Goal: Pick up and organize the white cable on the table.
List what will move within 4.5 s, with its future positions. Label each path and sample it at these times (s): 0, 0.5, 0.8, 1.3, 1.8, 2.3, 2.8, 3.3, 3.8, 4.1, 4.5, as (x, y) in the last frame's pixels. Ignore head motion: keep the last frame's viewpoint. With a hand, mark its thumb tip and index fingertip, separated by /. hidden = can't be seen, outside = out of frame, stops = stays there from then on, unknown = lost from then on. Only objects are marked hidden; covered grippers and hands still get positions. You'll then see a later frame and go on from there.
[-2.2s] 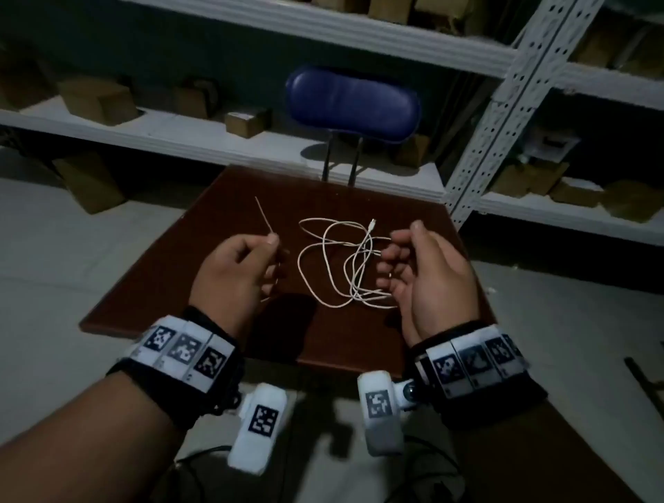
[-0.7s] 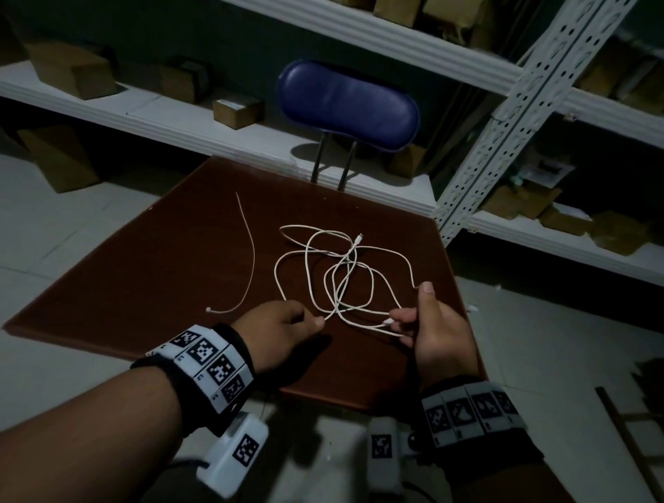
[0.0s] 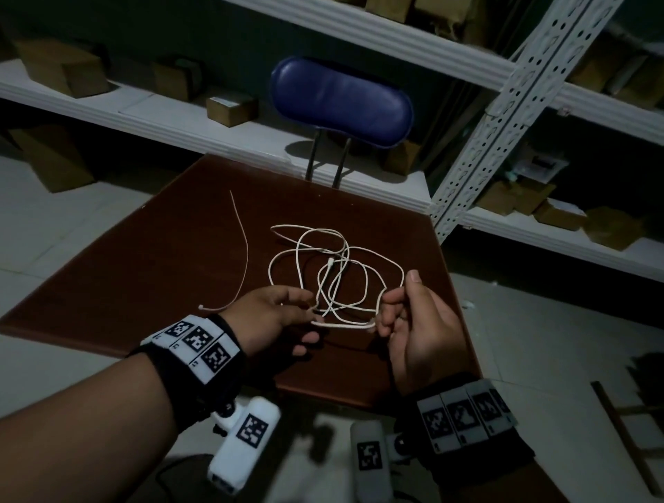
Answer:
white cable: (334, 278) (324, 268) (306, 270) (296, 266) (291, 264) (294, 259) (308, 277) (294, 288) (312, 275) (309, 266) (315, 272)
left hand: (313, 314)/(316, 304) (282, 263)/(282, 284) (239, 254)/(223, 278) (181, 235)/(157, 259) (170, 230)/(154, 255) (218, 254)/(221, 264) (262, 316)/(270, 324) (248, 264)/(256, 281) (268, 292)/(276, 301) (317, 366)/(330, 326) (309, 324)/(305, 334)
right hand: (412, 274)/(386, 299) (370, 282)/(368, 265) (340, 301)/(356, 262) (321, 312)/(348, 270) (349, 276)/(339, 294) (342, 269)/(298, 313) (370, 267)/(360, 275) (347, 269)/(335, 293) (392, 258)/(374, 280) (407, 254)/(386, 272) (428, 249)/(408, 268)

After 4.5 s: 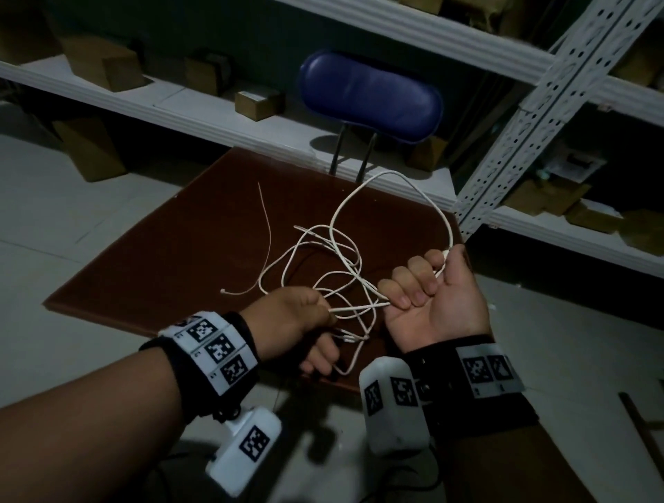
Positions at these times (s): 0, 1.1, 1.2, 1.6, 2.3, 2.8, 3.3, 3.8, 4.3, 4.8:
white cable: (342, 264) (300, 260) (302, 260) (294, 265) (289, 261) (283, 266) (282, 268) (286, 265) (295, 255) (297, 252)
left hand: (335, 315)/(331, 324) (253, 235)/(265, 236) (258, 235)/(267, 232) (277, 246)/(284, 237) (302, 284)/(309, 283) (301, 277)/(307, 275) (272, 266)/(276, 273) (309, 318)/(299, 359) (327, 306)/(336, 304) (312, 282)/(325, 281)
right hand: (459, 245)/(438, 263) (480, 268)/(462, 287) (470, 267)/(454, 288) (401, 267)/(395, 298) (379, 261)/(363, 323) (357, 289)/(355, 321) (394, 269)/(395, 301) (426, 272)/(427, 293) (415, 270)/(416, 291) (398, 275)/(397, 295)

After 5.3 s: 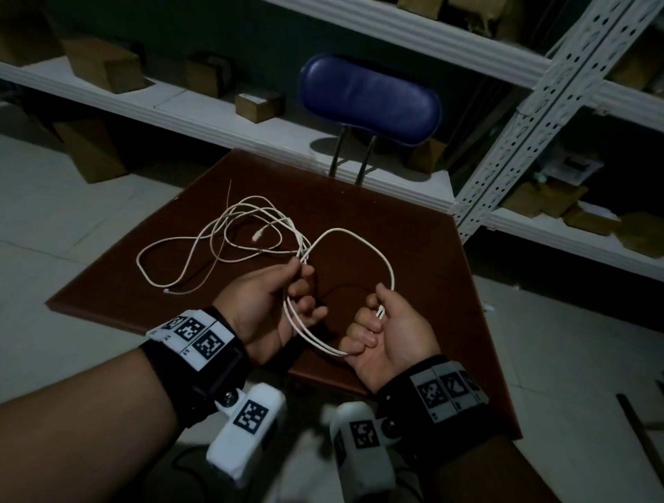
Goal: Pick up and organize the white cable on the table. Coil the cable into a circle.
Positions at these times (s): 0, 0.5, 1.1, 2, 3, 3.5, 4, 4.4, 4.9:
white cable: (285, 249) (286, 248) (286, 251) (286, 259) (278, 262) (286, 267) (287, 269) (290, 260) (293, 265)
left hand: (300, 258)/(312, 270) (310, 260)/(306, 286) (307, 263)/(315, 281) (309, 281)/(315, 305) (316, 295)/(311, 320) (270, 227)/(328, 271) (303, 282)/(325, 294) (267, 223)/(267, 251) (279, 237)/(253, 260)
right hand: (375, 286)/(372, 302) (372, 281)/(364, 297) (382, 267)/(362, 295) (355, 281)/(348, 284) (331, 296)/(323, 305) (386, 262)/(381, 285) (394, 265)/(382, 281) (345, 280)/(350, 311) (402, 257)/(401, 279)

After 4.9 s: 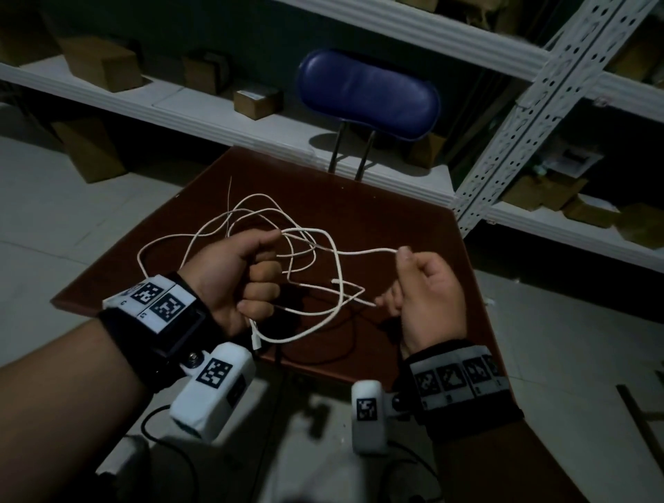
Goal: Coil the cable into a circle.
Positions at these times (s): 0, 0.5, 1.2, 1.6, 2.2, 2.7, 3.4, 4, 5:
white cable: (296, 259) (305, 276) (295, 266) (305, 250) (329, 247) (337, 233) (302, 246) (321, 263) (349, 279)
thin white zip tie: (229, 213) (229, 213) (229, 213) (229, 213) (293, 244) (314, 240) (298, 224) stops
left hand: (281, 232)/(256, 255) (267, 223)/(258, 247) (314, 262)/(286, 277) (220, 185)/(206, 202) (198, 197)/(190, 219) (215, 199)/(206, 220) (270, 214)/(253, 223) (235, 207)/(252, 249) (250, 218)/(223, 253)
right hand: (403, 251)/(403, 272) (393, 257)/(385, 271) (332, 291)/(324, 288) (381, 264)/(399, 280) (463, 184)/(486, 198) (466, 75)/(471, 74) (329, 204)/(337, 194) (372, 244)/(351, 261) (318, 274)/(307, 283)

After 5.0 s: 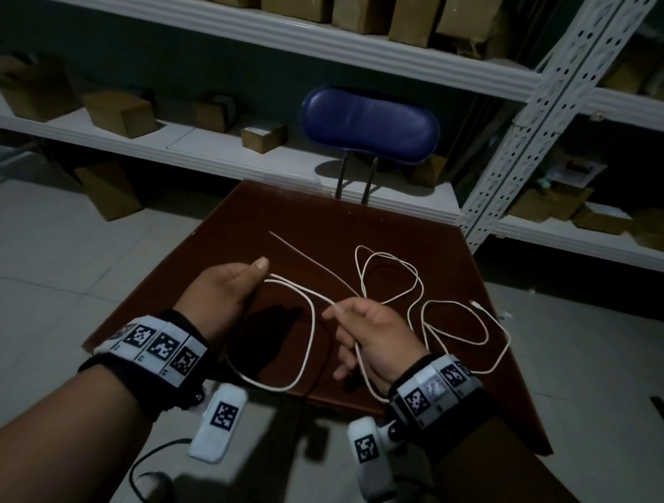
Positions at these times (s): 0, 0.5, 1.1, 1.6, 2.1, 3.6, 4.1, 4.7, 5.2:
white cable: (363, 311) (360, 303) (362, 309) (359, 306) (359, 298) (357, 329) (357, 323) (349, 303) (356, 308)
left hand: (266, 258)/(242, 294) (252, 256)/(251, 288) (279, 271)/(271, 303) (249, 255)/(251, 285) (266, 264)/(262, 293) (304, 288)/(289, 329) (303, 306)/(312, 320) (278, 266)/(292, 287) (285, 272)/(267, 296)
right hand: (333, 307)/(323, 317) (319, 311)/(314, 328) (338, 302)/(327, 317) (318, 317)/(318, 327) (349, 294)/(343, 303) (331, 316)/(328, 333) (342, 307)/(337, 321) (345, 297)/(339, 313) (364, 280)/(350, 296)

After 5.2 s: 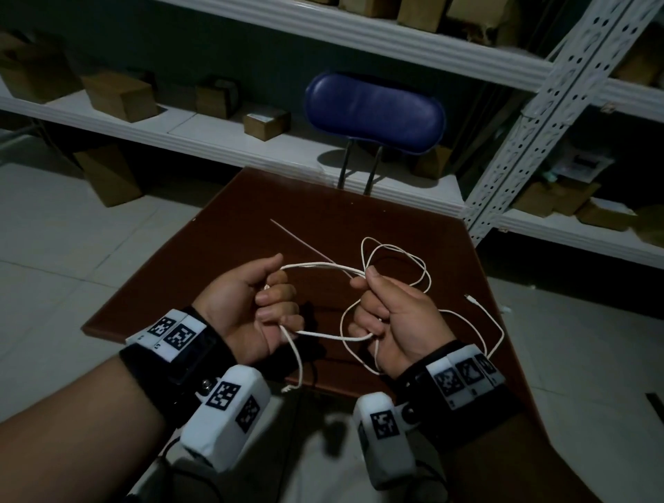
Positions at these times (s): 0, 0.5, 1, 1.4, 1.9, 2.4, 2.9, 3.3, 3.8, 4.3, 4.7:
white cable: (358, 296) (357, 312) (357, 309) (355, 316) (353, 317) (347, 325) (348, 325) (346, 320) (347, 325) (345, 327) (344, 314)
left hand: (286, 258)/(269, 282) (314, 281)/(315, 315) (293, 264)/(279, 288) (304, 269)/(291, 294) (313, 278)/(304, 306) (310, 280)/(305, 313) (309, 289)/(317, 310) (301, 272)/(290, 292) (308, 287)/(321, 315) (312, 278)/(296, 301) (293, 258)/(278, 284)
right hand: (367, 268)/(352, 284) (338, 293)/(333, 312) (348, 293)/(342, 306) (344, 299)/(340, 310) (346, 295)/(345, 310) (347, 295)/(342, 318) (360, 282)/(354, 305) (353, 288)/(354, 318) (350, 292)/(355, 323) (345, 293)/(349, 323) (349, 293)/(351, 319)

